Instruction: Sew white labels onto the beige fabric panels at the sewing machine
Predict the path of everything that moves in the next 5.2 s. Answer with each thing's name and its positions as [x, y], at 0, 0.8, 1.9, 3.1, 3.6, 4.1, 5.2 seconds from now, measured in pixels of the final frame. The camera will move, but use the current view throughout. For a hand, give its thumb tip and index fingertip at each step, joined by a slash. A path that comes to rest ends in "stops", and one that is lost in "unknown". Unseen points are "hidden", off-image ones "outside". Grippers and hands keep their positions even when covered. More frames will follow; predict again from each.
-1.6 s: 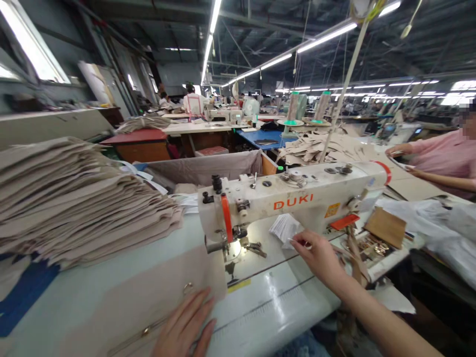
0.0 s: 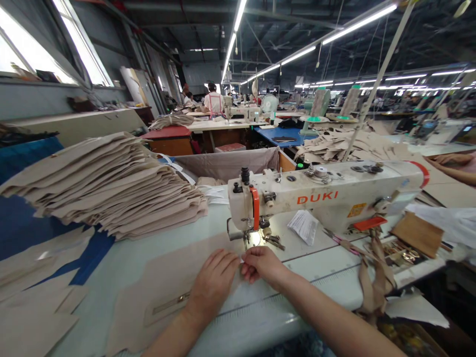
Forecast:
beige zippered fabric panel: [177, 293] [178, 294] [196, 269] [182, 288] [179, 290] stops
white label: [239, 260] [227, 259] [222, 258] [226, 256] [224, 257] [226, 255] [219, 260]
left hand: [234, 268]/[242, 263] [233, 262]/[241, 261] [236, 265]/[239, 261] [236, 259]/[240, 260] [236, 258]/[241, 259] [239, 260]/[245, 259] [237, 263]/[245, 261]
right hand: [238, 253]/[241, 266] [244, 322]/[239, 278] [239, 334]/[238, 280] [242, 329]/[240, 277] [247, 333]/[239, 282] [246, 330]/[239, 287] [250, 270]/[245, 266]

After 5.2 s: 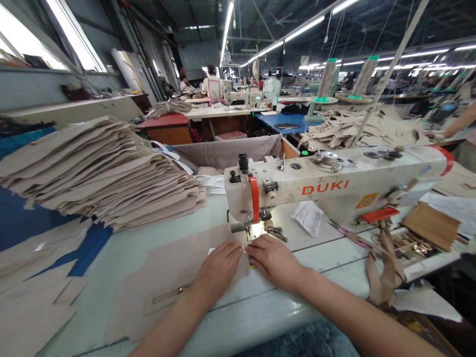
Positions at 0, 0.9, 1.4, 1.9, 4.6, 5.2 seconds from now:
beige zippered fabric panel: [175, 283] [190, 260] [190, 255] [190, 253] hidden hidden
white label: [217, 252] [226, 235] [226, 235] [227, 229] hidden hidden
left hand: [236, 255]/[245, 252] [245, 247]/[250, 236] [245, 246]/[250, 237] [242, 238]/[248, 230] unknown
right hand: [249, 263]/[245, 258] [252, 241]/[252, 244] [253, 241]/[253, 244] [255, 242]/[255, 246] [238, 317]/[247, 265] [238, 313]/[248, 264]

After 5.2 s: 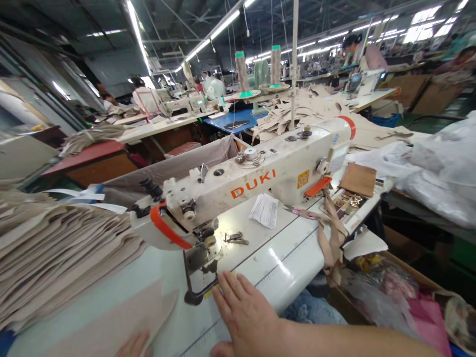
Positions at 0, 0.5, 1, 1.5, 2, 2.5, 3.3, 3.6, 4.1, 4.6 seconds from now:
beige zippered fabric panel: hidden [136, 329] [142, 319] [142, 318] outside outside outside outside outside [121, 356]
white label: hidden hidden [261, 212] [266, 210] [224, 294] [200, 323] [201, 298] [186, 299] [179, 287] [184, 286]
right hand: [207, 353]/[212, 290] outside/[212, 293] [270, 219]/[270, 218] [274, 215]/[272, 220] [232, 290]/[231, 299] [207, 306]/[208, 300] [195, 286]/[204, 292] [214, 294]/[205, 298] [210, 341]/[203, 313] [211, 338]/[202, 312]

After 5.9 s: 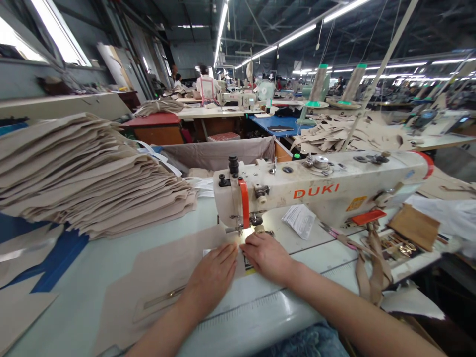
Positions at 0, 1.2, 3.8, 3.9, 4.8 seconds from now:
beige zippered fabric panel: [167, 285] [173, 270] outside stops
white label: [212, 252] [217, 242] outside stops
beige zippered fabric panel: [19, 315] [19, 315] outside outside [165, 283]
left hand: [232, 263]/[240, 251] [235, 250]/[241, 241] outside outside [221, 298]/[226, 271]
right hand: [244, 254]/[243, 255] [244, 246]/[242, 249] [247, 259]/[244, 258] [248, 258]/[244, 260] [308, 230]/[306, 224]

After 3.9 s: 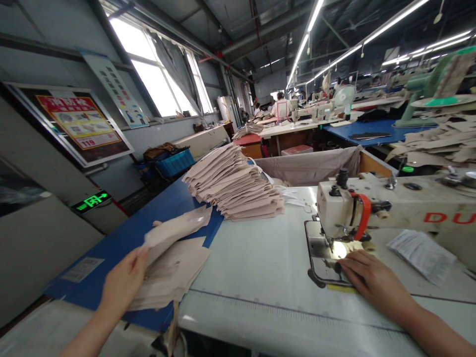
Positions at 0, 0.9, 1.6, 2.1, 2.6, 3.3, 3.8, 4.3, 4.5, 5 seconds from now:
beige zippered fabric panel: [167, 236] [271, 259] [279, 258] stops
white label: hidden [419, 247] [425, 273] [327, 286] [326, 282] [320, 255] [313, 251] stops
left hand: [151, 246]/[153, 249] [315, 293]/[318, 272] [330, 301]/[331, 279] [330, 275]/[331, 282] [323, 282]/[318, 266] [322, 257]/[329, 263] stops
right hand: [346, 267]/[338, 268] [440, 266]/[434, 257] [418, 280]/[415, 287] [331, 302]/[321, 289] [335, 274]/[335, 276] [344, 269]/[336, 265] [338, 305]/[328, 284] stops

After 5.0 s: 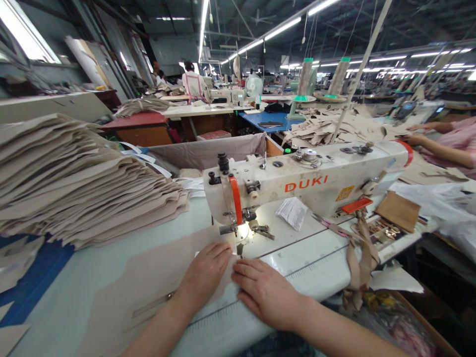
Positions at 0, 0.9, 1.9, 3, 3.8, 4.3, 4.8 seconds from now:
beige zippered fabric panel: [158, 290] [163, 287] [171, 274] [145, 324] [146, 332] outside outside
white label: [213, 255] [208, 248] [217, 240] [215, 265] [210, 277] [96, 291] outside
left hand: [224, 256]/[234, 254] [232, 256]/[236, 243] [232, 248]/[237, 237] [223, 293]/[231, 269] outside/[216, 292] outside outside
right hand: [237, 298]/[228, 282] [240, 248]/[241, 249] [240, 243]/[240, 246] [235, 261]/[229, 261] [239, 267]/[226, 266] [239, 270]/[230, 269] [238, 270]/[230, 268]

